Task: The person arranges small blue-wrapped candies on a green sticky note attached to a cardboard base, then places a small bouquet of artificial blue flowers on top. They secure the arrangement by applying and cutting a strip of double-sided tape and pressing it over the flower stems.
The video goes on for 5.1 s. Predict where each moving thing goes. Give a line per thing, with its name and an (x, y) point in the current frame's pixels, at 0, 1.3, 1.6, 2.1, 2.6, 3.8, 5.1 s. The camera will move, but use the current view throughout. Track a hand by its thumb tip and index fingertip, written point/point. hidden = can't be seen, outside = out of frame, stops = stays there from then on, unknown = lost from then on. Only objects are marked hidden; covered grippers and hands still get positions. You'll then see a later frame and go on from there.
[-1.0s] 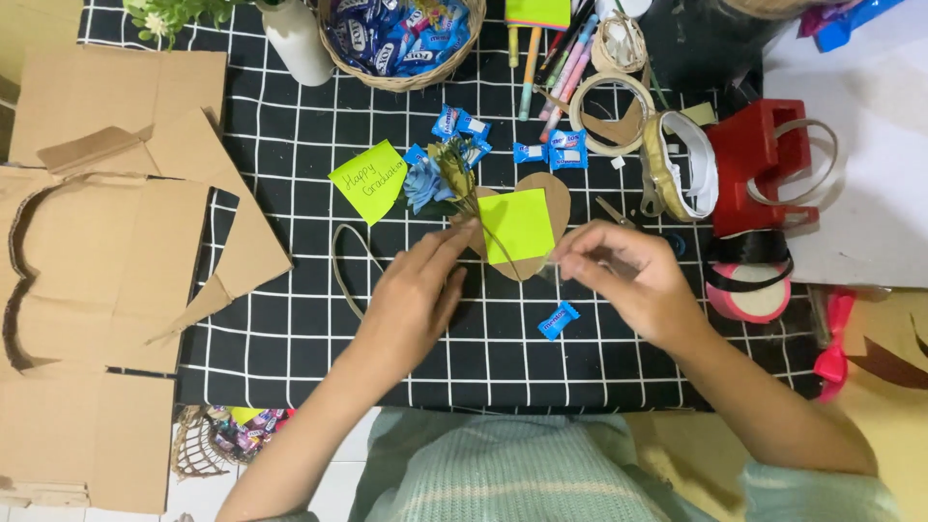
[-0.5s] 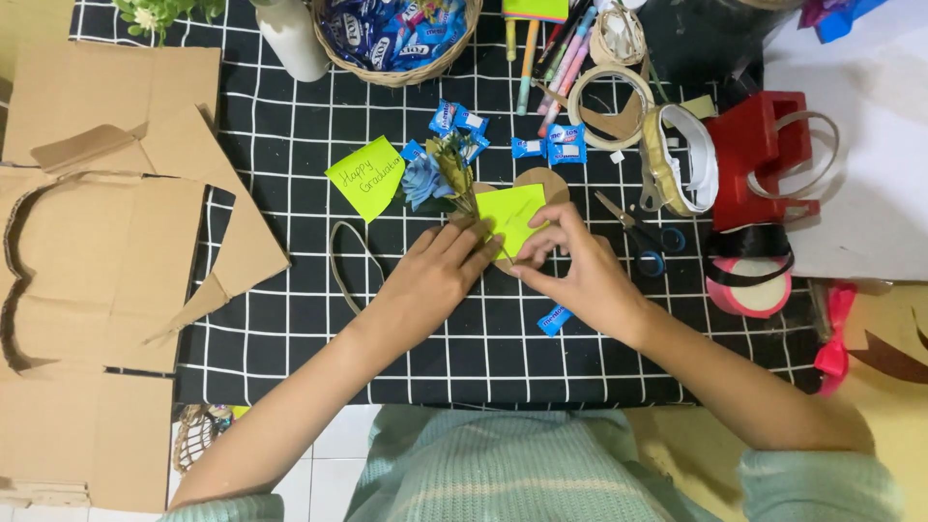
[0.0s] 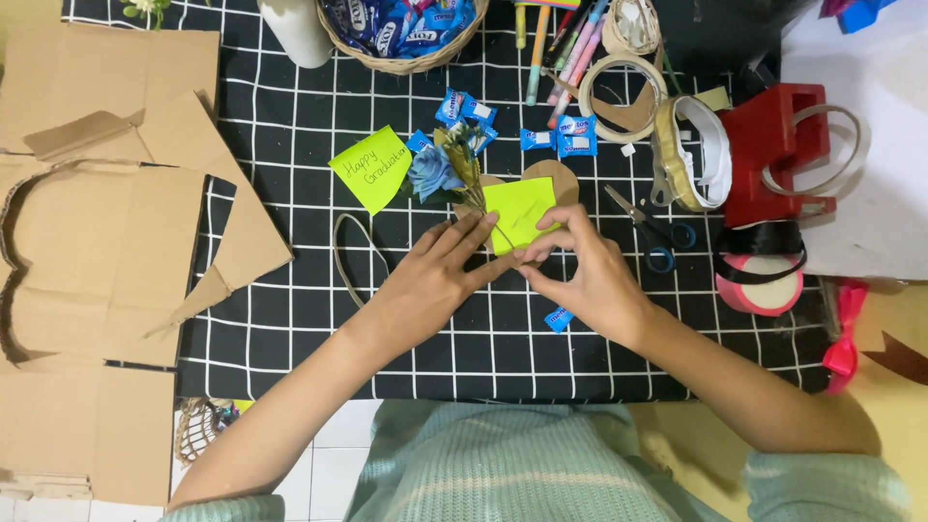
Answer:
small strip of clear tape: (526, 244) (536, 253) (525, 260) (524, 262) (523, 262) (522, 263) (516, 269)
left hand: (474, 274)/(514, 258) (481, 289)/(528, 277) (483, 288)/(530, 278) (483, 288)/(533, 283) (481, 288)/(535, 283) (479, 279)/(512, 264) (487, 257)/(509, 250)
right hand: (527, 274)/(537, 232) (557, 244)/(546, 254) (533, 240)/(539, 261) (533, 248)/(534, 265) (530, 252)/(535, 265) (532, 255)/(541, 261) (567, 236)/(555, 221)

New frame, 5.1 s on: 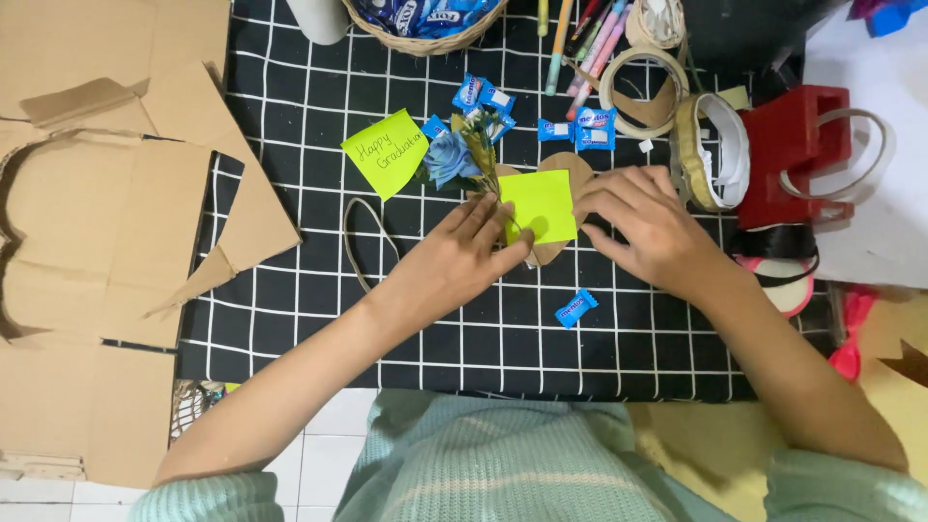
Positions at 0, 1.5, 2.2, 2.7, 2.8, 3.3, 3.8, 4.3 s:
left hand: (503, 247)/(526, 239) (507, 228)/(522, 222) (513, 227)/(513, 222) (512, 229)/(513, 222) (511, 229)/(513, 223) (510, 226)/(513, 225) (512, 229)/(515, 230) (507, 249)/(528, 241)
right hand: (584, 228)/(573, 212) (542, 247)/(542, 240) (535, 236)/(529, 236) (538, 244)/(527, 245) (526, 255)/(526, 247) (537, 240)/(523, 231) (552, 244)/(556, 227) (543, 275)/(547, 271)

